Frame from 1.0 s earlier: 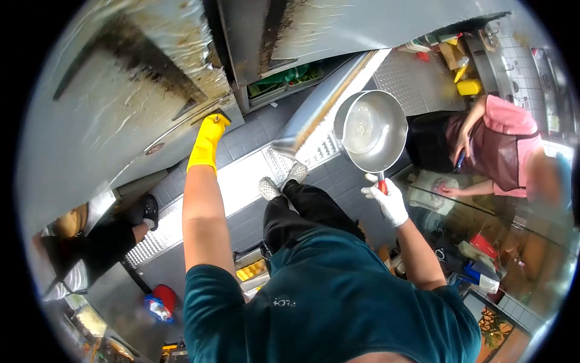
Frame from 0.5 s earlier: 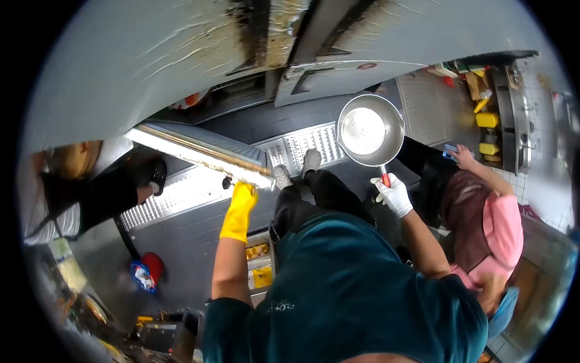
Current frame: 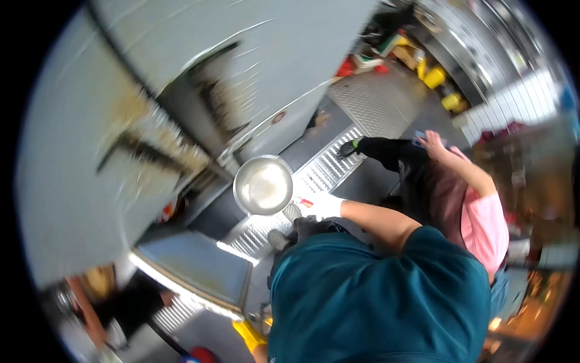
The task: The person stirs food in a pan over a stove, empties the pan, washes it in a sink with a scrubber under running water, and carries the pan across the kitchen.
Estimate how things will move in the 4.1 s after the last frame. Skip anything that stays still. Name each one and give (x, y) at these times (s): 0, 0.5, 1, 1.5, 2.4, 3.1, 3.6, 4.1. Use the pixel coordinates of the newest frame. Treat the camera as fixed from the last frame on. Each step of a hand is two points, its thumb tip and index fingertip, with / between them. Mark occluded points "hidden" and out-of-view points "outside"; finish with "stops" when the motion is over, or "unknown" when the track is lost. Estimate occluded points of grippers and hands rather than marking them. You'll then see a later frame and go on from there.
steel saucepan with red handle: (264, 185) (297, 175) (309, 176) (303, 174) (303, 173) (285, 188) (245, 215) (230, 217)
small steel ladle with dark handle: hidden hidden hidden hidden hidden (230, 266) (216, 259) (204, 245)
left hand: (250, 296)/(244, 292) (260, 251)/(255, 246) (265, 242)/(261, 239) (264, 240)/(261, 238) (257, 247)/(254, 249) (219, 278)/(220, 274) (216, 284)/(216, 276) (211, 256)/(209, 251)
right hand: (306, 214)/(300, 203) (327, 212)/(325, 204) (334, 217)/(330, 207) (330, 214)/(327, 204) (332, 211)/(334, 216) (325, 208)/(326, 206) (282, 223)/(287, 220) (253, 223)/(256, 222)

